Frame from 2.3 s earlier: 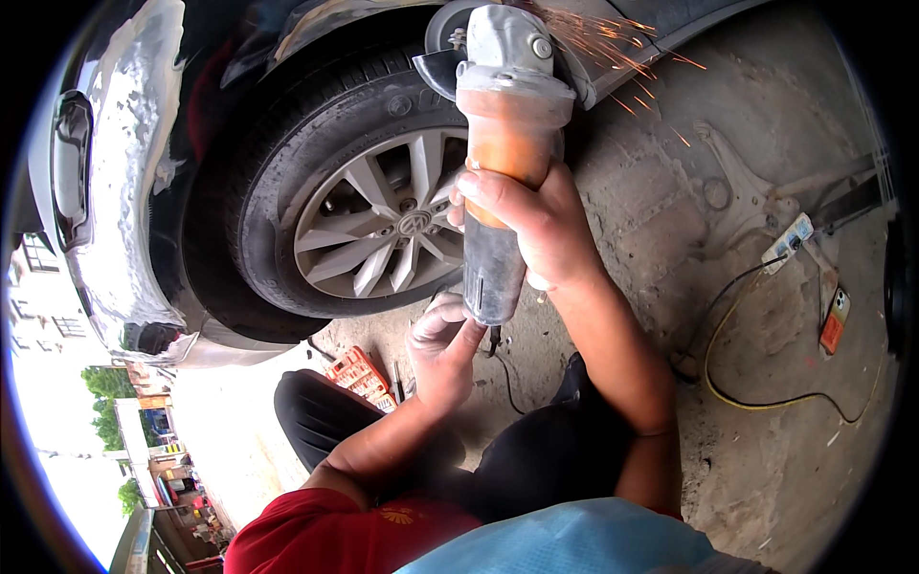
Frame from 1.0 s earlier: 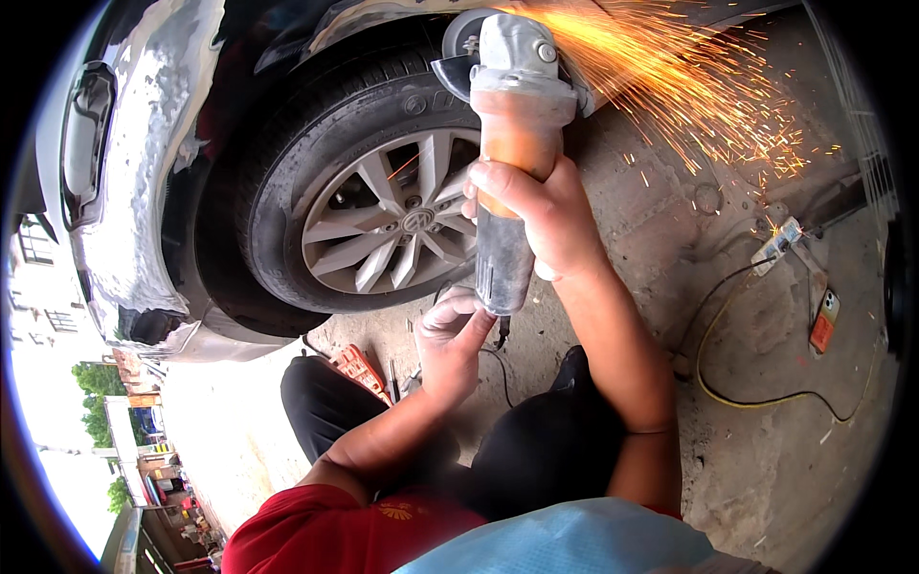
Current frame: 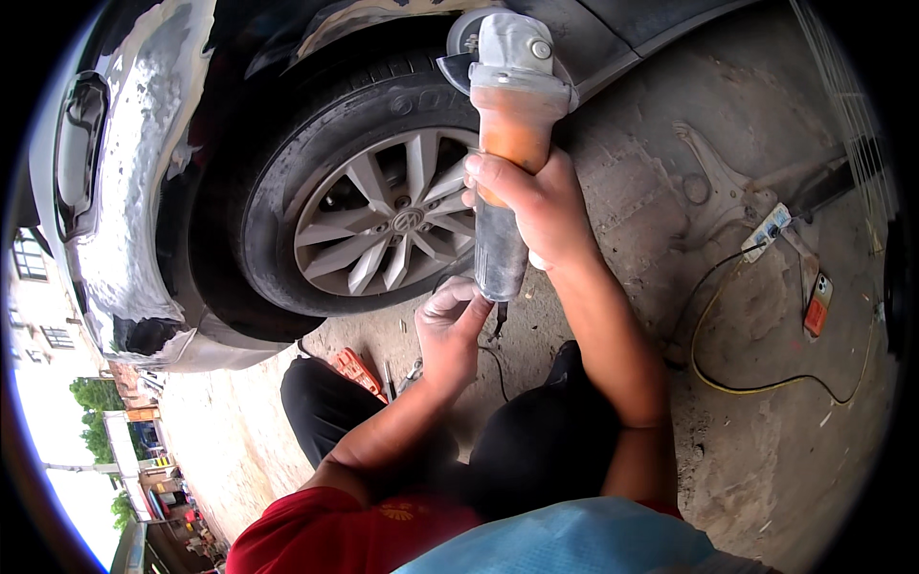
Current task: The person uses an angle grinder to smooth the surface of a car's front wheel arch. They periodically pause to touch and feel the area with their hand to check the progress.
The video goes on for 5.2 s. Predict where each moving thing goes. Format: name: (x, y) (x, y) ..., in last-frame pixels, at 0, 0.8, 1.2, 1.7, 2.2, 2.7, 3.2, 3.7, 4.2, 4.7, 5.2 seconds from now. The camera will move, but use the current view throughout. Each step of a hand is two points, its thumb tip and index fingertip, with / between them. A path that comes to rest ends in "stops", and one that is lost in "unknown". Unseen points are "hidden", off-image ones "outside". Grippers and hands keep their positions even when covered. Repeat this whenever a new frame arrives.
orange and grey angle grinder: (513, 149) (507, 147) (510, 149) (501, 154) (509, 153) (503, 149) (504, 147) (520, 156) (507, 150) (522, 156) (488, 151)
right hand: (472, 160)/(477, 160) (468, 155)/(475, 165) (472, 155)/(476, 161) (462, 165)/(468, 170) (474, 155)/(476, 160) (468, 154)/(469, 156) (469, 146)/(470, 149) (483, 161)/(485, 159) (472, 151)/(474, 154) (483, 158)/(489, 159) (449, 174)/(467, 163)

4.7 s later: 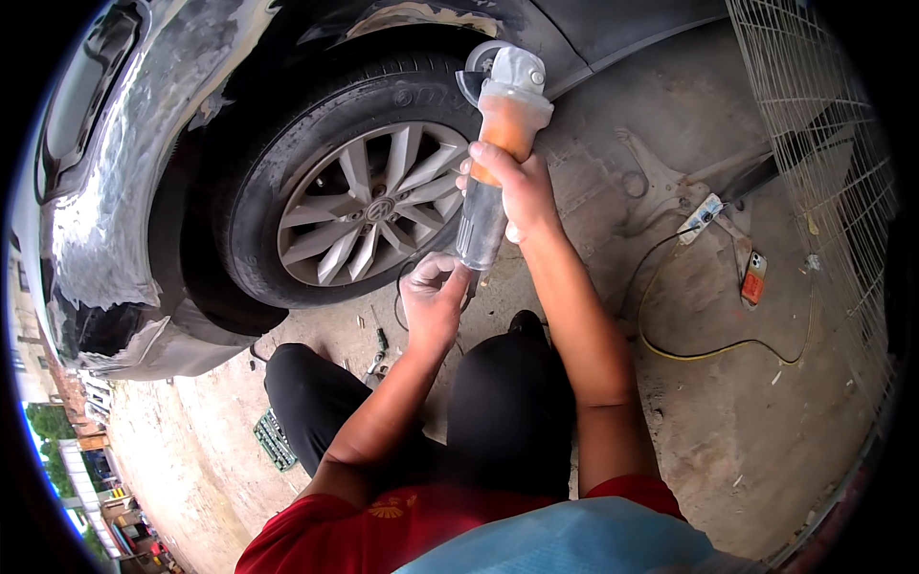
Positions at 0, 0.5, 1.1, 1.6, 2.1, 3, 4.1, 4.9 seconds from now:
orange and grey angle grinder: (501, 148) (468, 144) (457, 146) (462, 149) (471, 148) (484, 144) (488, 144) (469, 146)
left hand: (468, 263)/(470, 267) (468, 257)/(471, 258) (458, 262)/(458, 264) (455, 263)/(456, 266) (455, 256)/(456, 258) (459, 266)/(457, 272) (458, 263)/(458, 269) (438, 240)/(442, 233)
right hand: (473, 146)/(474, 149) (437, 161)/(451, 153) (423, 165)/(437, 164) (428, 157)/(436, 159) (438, 158)/(446, 153) (466, 145)/(461, 146) (467, 141)/(463, 144) (440, 150)/(449, 151)

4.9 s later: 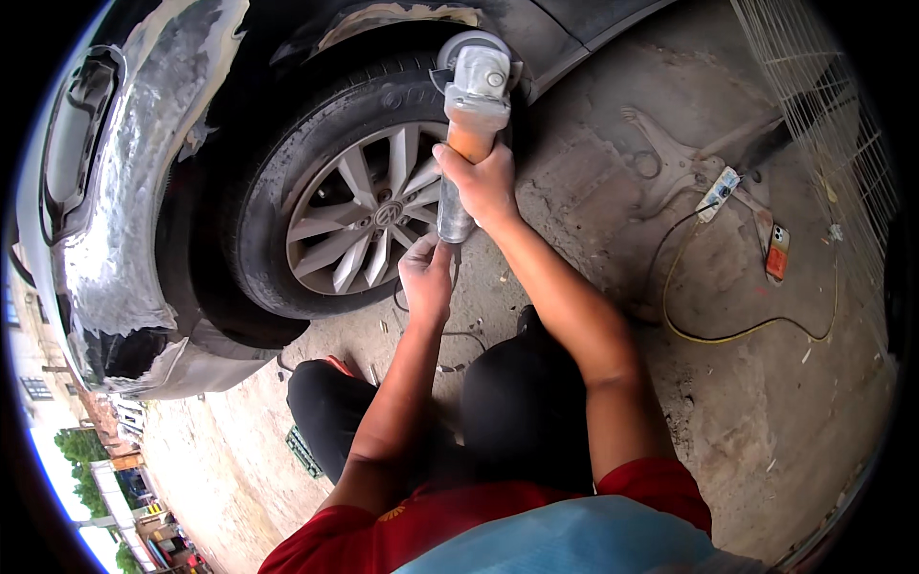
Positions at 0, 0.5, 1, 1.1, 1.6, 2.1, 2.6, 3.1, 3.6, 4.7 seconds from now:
orange and grey angle grinder: (470, 141) (459, 132) (469, 135) (476, 133) (467, 138) (472, 136) (474, 135) (460, 140) (435, 145) (459, 140)
left hand: (448, 239)/(452, 232) (457, 242)/(462, 229) (453, 249)/(455, 247) (453, 251)/(454, 252) (443, 261)/(440, 263) (443, 263)/(439, 265) (449, 265)/(446, 268) (439, 270)/(436, 275) (428, 285)/(427, 290) (437, 270)/(438, 274)
right hand: (438, 148)/(449, 147) (425, 147)/(450, 128) (440, 148)/(443, 146) (452, 134)/(450, 135) (456, 126)/(449, 130) (464, 118)/(452, 130) (468, 115)/(453, 129) (446, 125)/(437, 133) (410, 141)/(410, 144) (441, 129)/(436, 136)

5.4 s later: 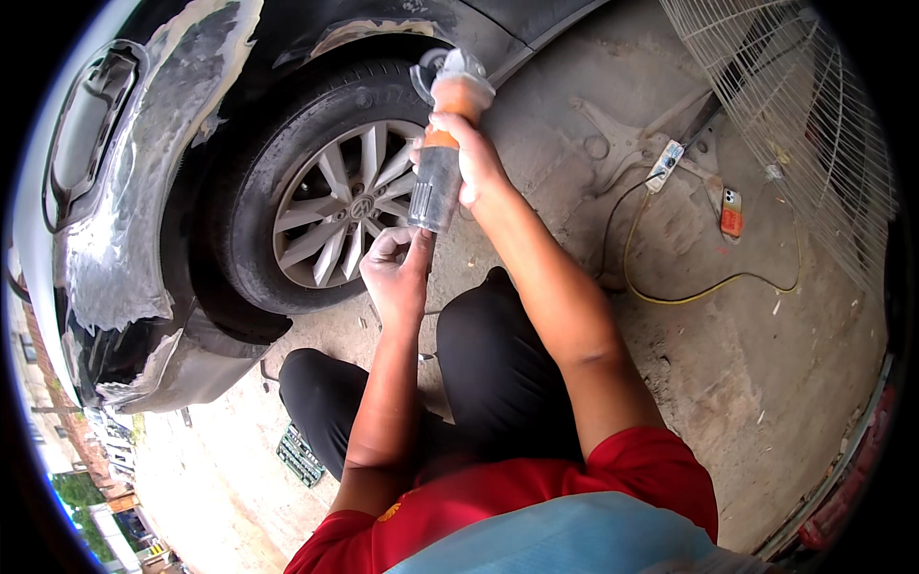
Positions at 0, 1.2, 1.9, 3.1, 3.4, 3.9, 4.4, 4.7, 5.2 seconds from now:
orange and grey angle grinder: (445, 132) (438, 125) (445, 128) (433, 189) (467, 179) (467, 167) (475, 154) (477, 160) (463, 172)
left hand: (424, 231)/(426, 236) (421, 225)/(421, 233) (415, 225)/(410, 232) (346, 315)/(305, 284) (240, 318)/(201, 325) (186, 333)/(160, 351) (161, 357)/(134, 371) (157, 354)/(130, 369) (111, 318)/(76, 332)
right hand: (435, 117)/(432, 129) (433, 109)/(423, 120) (442, 109)/(428, 119) (401, 165)/(411, 166) (442, 140)/(444, 151) (440, 127)/(444, 141) (460, 117)/(464, 129) (455, 120)/(455, 134) (443, 132)/(444, 149)

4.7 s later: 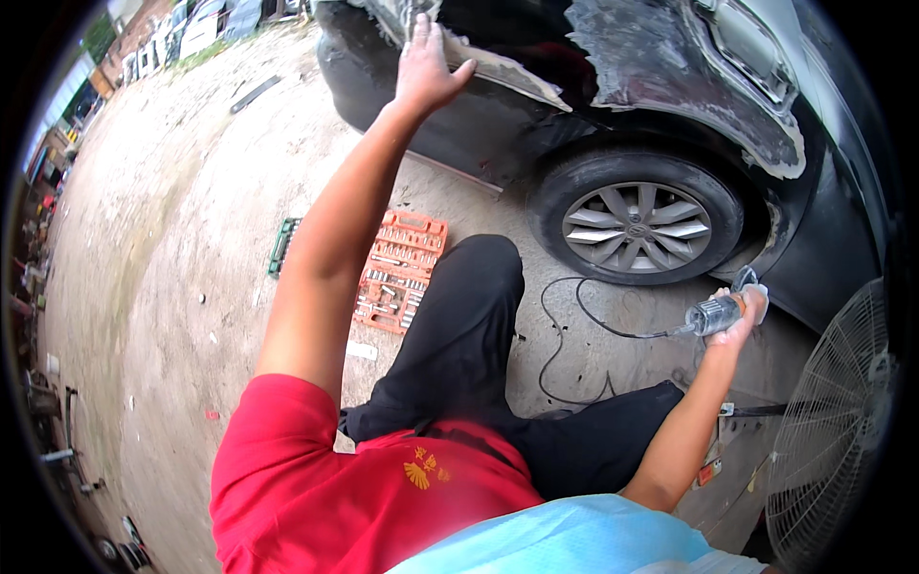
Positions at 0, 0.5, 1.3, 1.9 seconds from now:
orange and grey angle grinder: (728, 309) (720, 304) (712, 286) (709, 290)
left hand: (473, 61)/(431, 21) (544, 12)/outside (650, 58)/outside (715, 143)/(738, 93)
right hand: (748, 290)/(733, 289) (741, 286)/(723, 286) (724, 266)/(712, 265) (720, 272)/(709, 273)

